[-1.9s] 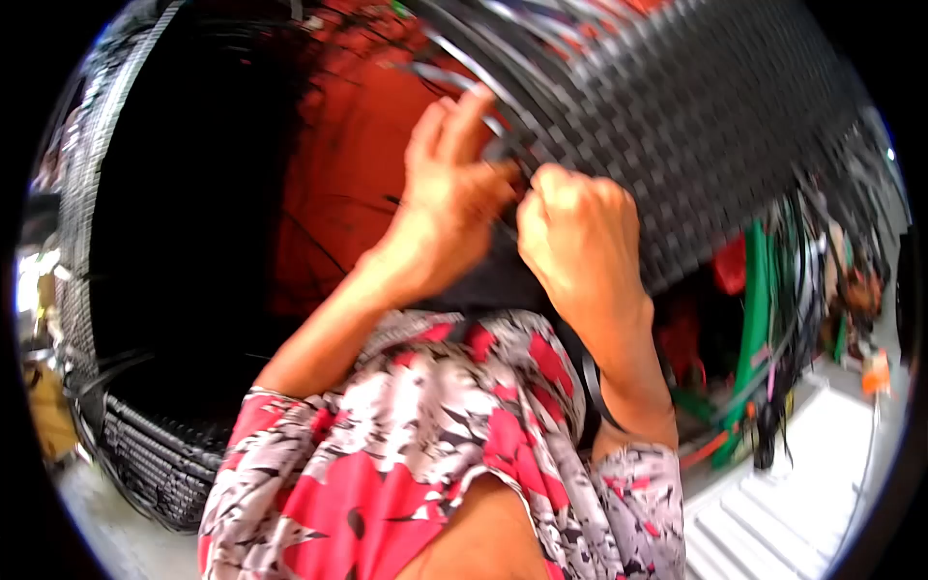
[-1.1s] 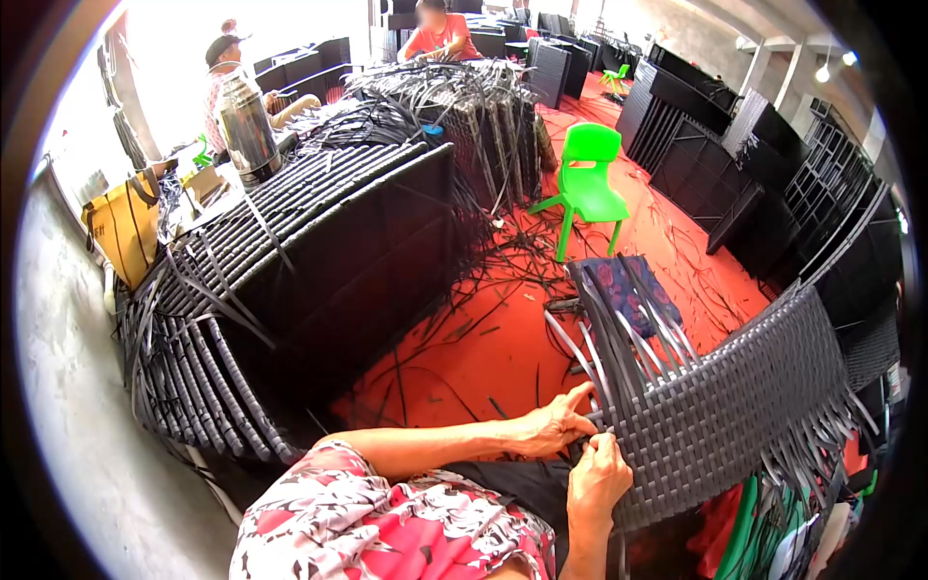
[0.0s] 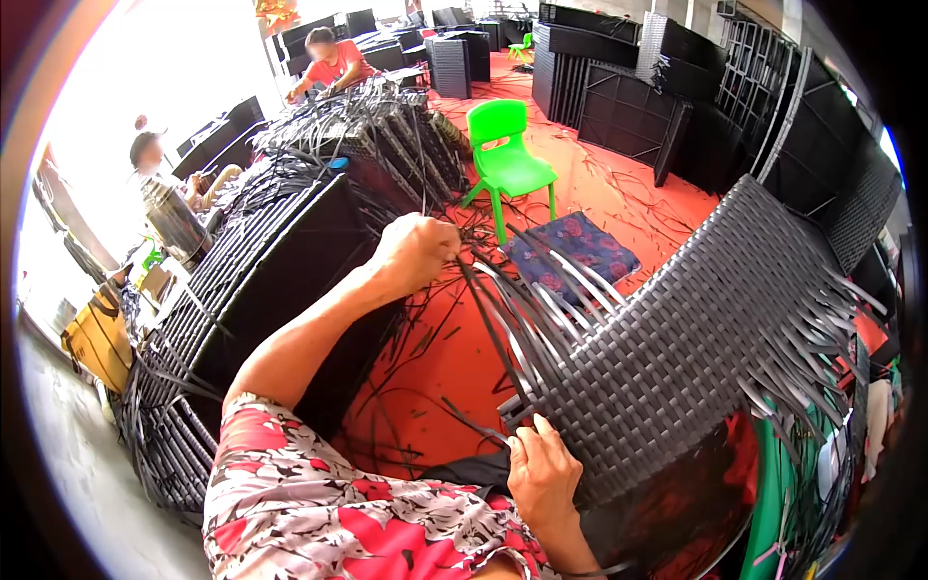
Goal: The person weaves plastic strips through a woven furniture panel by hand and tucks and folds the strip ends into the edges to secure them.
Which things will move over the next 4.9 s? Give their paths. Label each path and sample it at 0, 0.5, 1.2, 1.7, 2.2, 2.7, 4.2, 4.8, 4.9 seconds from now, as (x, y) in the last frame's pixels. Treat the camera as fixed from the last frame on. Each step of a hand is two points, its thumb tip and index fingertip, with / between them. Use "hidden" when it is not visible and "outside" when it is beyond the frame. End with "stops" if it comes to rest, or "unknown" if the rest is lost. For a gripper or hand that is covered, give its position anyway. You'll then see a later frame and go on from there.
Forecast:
dark woven rattan panel: (674, 348) (695, 342) (683, 337) (677, 340) (683, 339) (628, 412) (628, 441) stops
long dark plastic strip: hidden hidden hidden hidden hidden hidden (569, 458) (609, 471) (614, 498)
left hand: (444, 255)/(448, 251) (501, 362)/(482, 363) (535, 407)/(538, 384) (547, 400)/(548, 394) (547, 396)/(553, 399) (520, 384)/(519, 408) (545, 431)/(554, 415) (555, 405)/(562, 399) (579, 443)/(581, 436)
right hand: (517, 440)/(526, 431) (566, 480)/(579, 468) (553, 459)/(574, 413) (561, 454)/(578, 415) (565, 456)/(577, 416) (636, 482)/(641, 470) (629, 491)/(634, 468) (637, 525)/(641, 509) (660, 507)/(685, 474)

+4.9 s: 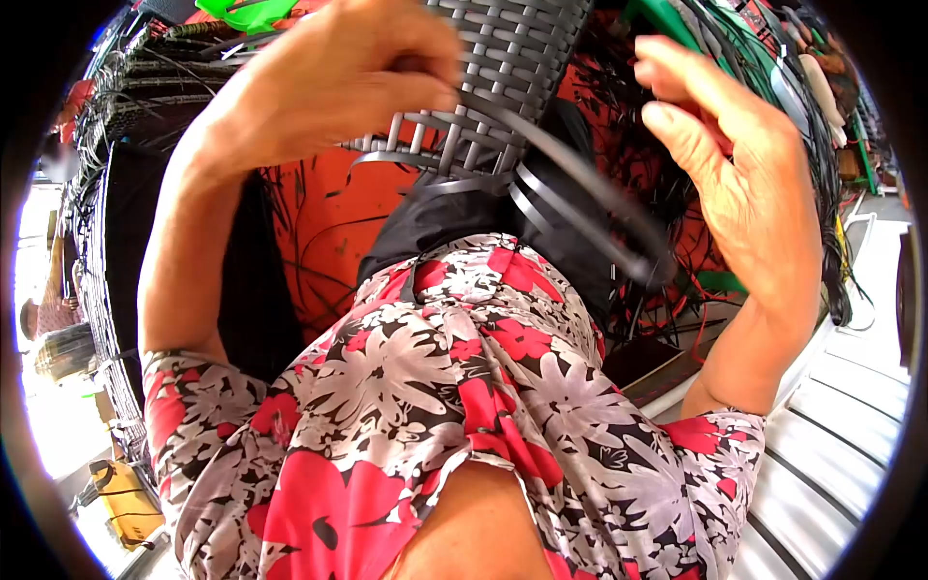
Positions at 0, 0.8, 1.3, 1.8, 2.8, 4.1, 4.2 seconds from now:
long dark plastic strip: (558, 152) (578, 166) (544, 162) (662, 122) (597, 167) (722, 287) (702, 298)
short dark plastic strip: (399, 159) hidden hidden hidden (523, 121) (462, 104) (462, 103)
left hand: (426, 103)/(423, 93) (463, 116)/(465, 100) (494, 176)/(502, 145) (498, 207)/(494, 166) (495, 99)/(483, 88) (403, 72)/(406, 64) (402, 80)/(402, 72)
right hand: (648, 110)/(645, 42) (602, 183)/(606, 168) (566, 173)/(568, 170) (679, 148)/(682, 130) (605, 223)/(578, 187) (818, 298)/(784, 306) (783, 300)/(750, 313)

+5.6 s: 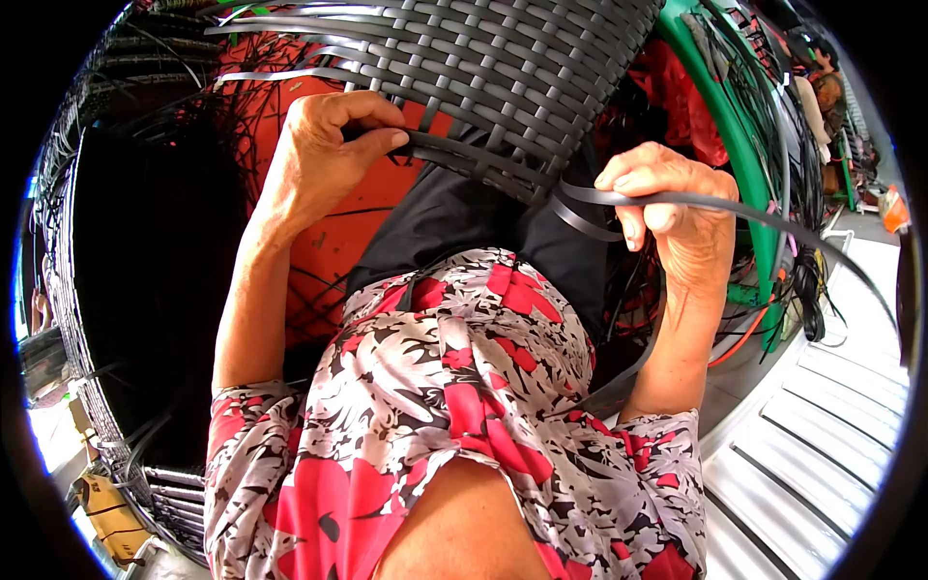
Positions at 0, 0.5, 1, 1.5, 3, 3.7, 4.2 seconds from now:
long dark plastic strip: (696, 200) (573, 95) (538, 63) (441, 87) (399, 113) (402, 111) (412, 94)
short dark plastic strip: (442, 146) (433, 148) (434, 142) (437, 160) (427, 160) stops
left hand: (396, 138)/(397, 134) (393, 143)/(389, 136) (394, 127)/(386, 127) (387, 155)/(376, 161) (474, 252)/(511, 158) (483, 257)/(516, 175) (485, 258)/(516, 174)
right hand: (664, 221)/(617, 179) (533, 128)/(522, 117) (537, 85)/(525, 80) (474, 104)/(484, 116) (447, 136)/(443, 120) (450, 133)/(447, 122) (462, 122)/(460, 118)

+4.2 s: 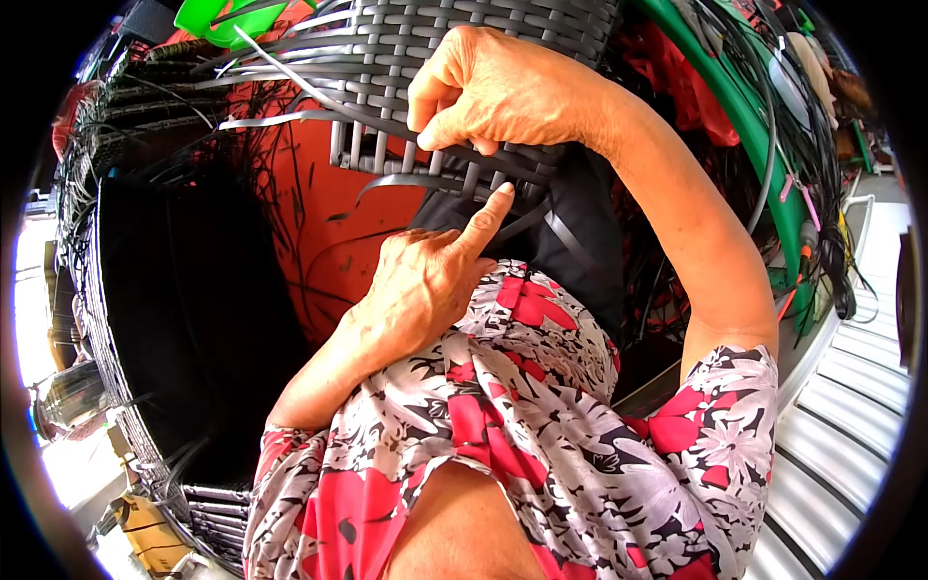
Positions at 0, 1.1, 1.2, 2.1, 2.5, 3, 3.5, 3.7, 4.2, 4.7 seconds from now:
dark woven rattan panel: (442, 22) (442, 22) (442, 22) (442, 22) (442, 22) (442, 22) (442, 22) (442, 22) (426, 83) (418, 80)
long dark plastic strip: (384, 126) (378, 131) (372, 128) (440, 98) (631, 135) (510, 174) (558, 234) (549, 218) (523, 182) (525, 216)
short dark plastic strip: (413, 180) (455, 179) (455, 175) (439, 191) (391, 186) (391, 186) (391, 186) (391, 186) (369, 189) (359, 188)
left hand: (485, 270)/(502, 185) (434, 170)/(420, 167) (437, 163)/(421, 160) (411, 201)/(399, 193) (423, 224)/(412, 205) (556, 225)/(558, 258) (663, 324)/(634, 343) (503, 238)/(503, 252) (453, 205)/(467, 157) (454, 195)/(471, 155)
right hand: (434, 145)/(434, 141) (431, 138)/(444, 145) (434, 135)/(442, 145) (459, 105)/(460, 112) (649, 177)/(633, 172) (632, 290)/(624, 270) (542, 177)/(533, 167) (558, 193)/(569, 199) (546, 180)/(533, 158) (518, 175)/(513, 156)

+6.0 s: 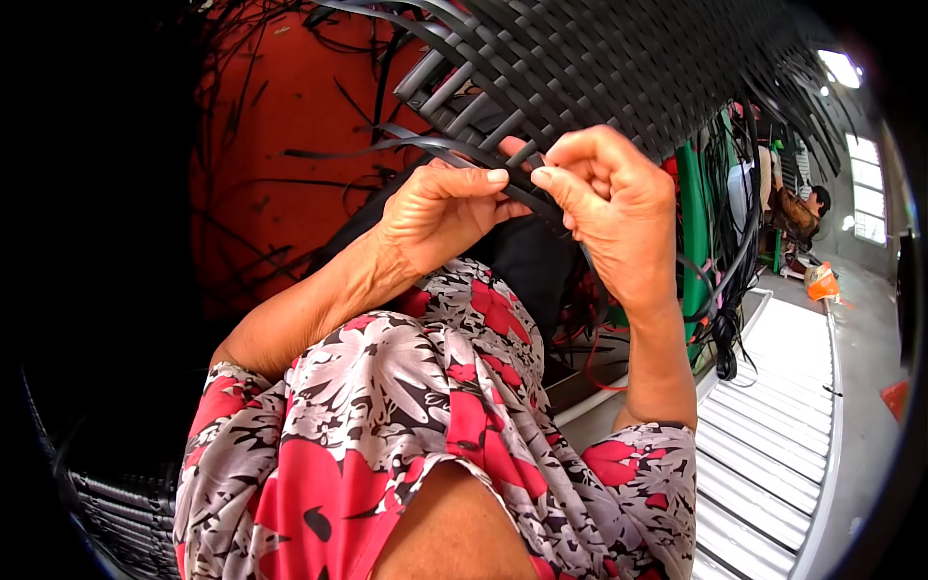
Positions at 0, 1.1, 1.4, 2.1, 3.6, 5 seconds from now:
dark woven rattan panel: (609, 65) (605, 49) (605, 45) (596, 38) (614, 20) (648, 6)
long dark plastic strip: (587, 258) (672, 284) (665, 270) (500, 146) (445, 103) (382, 15)
short dark plastic strip: (442, 145) (422, 151) (407, 143) (377, 144) hidden (552, 164)
left hand: (498, 172)/(508, 159) (489, 169)/(501, 116) (477, 164)/(504, 112) (459, 148)/(438, 146) (421, 107)/(327, 78) (340, 51)/(340, 33)
right hand: (545, 173)/(561, 163) (532, 165)/(535, 145) (510, 144)/(513, 135) (512, 154)/(519, 148) (462, 102)/(455, 88) (455, 56)/(461, 20)

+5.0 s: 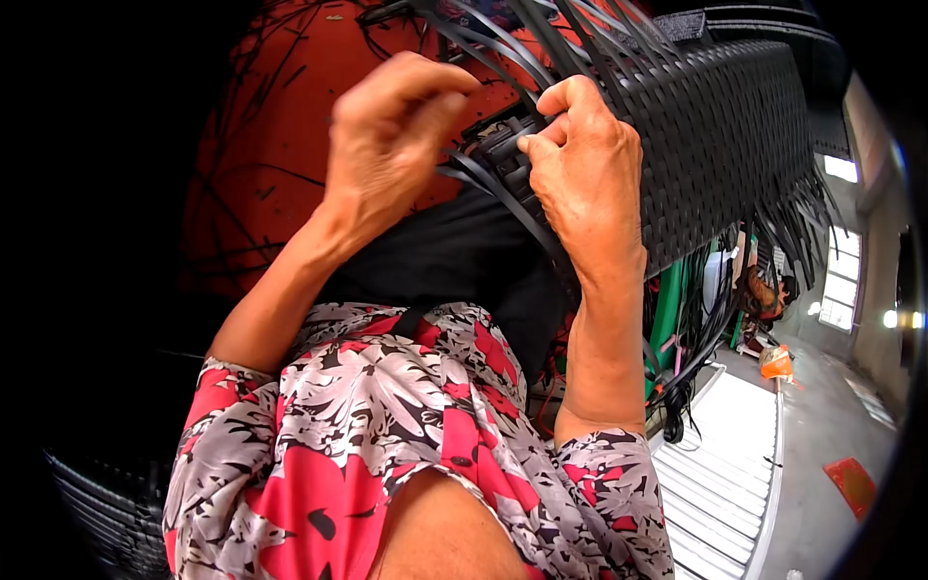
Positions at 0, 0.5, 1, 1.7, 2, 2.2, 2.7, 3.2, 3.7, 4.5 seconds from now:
dark woven rattan panel: (689, 145) (664, 215) (662, 211) (659, 226) stops
long dark plastic strip: (500, 80) (483, 62) hidden hidden hidden hidden hidden hidden hidden hidden
left hand: (462, 97)/(467, 82) outside (513, 112)/(499, 142) (494, 73)/(485, 102) (555, 272)/(571, 261) (554, 277)/(582, 274) (547, 336)/(556, 323) (573, 368)/(579, 369) (580, 367)/(592, 363) (570, 351)/(546, 344)
right hand: (537, 134)/(553, 108) (673, 282)/(704, 256) (622, 292)/(643, 286) (645, 298)/(635, 293) (604, 308)/(605, 302) (607, 318)/(610, 311) (556, 350)/(588, 312) (691, 417)/(687, 374) (611, 387)/(615, 372) (621, 360)/(617, 343)

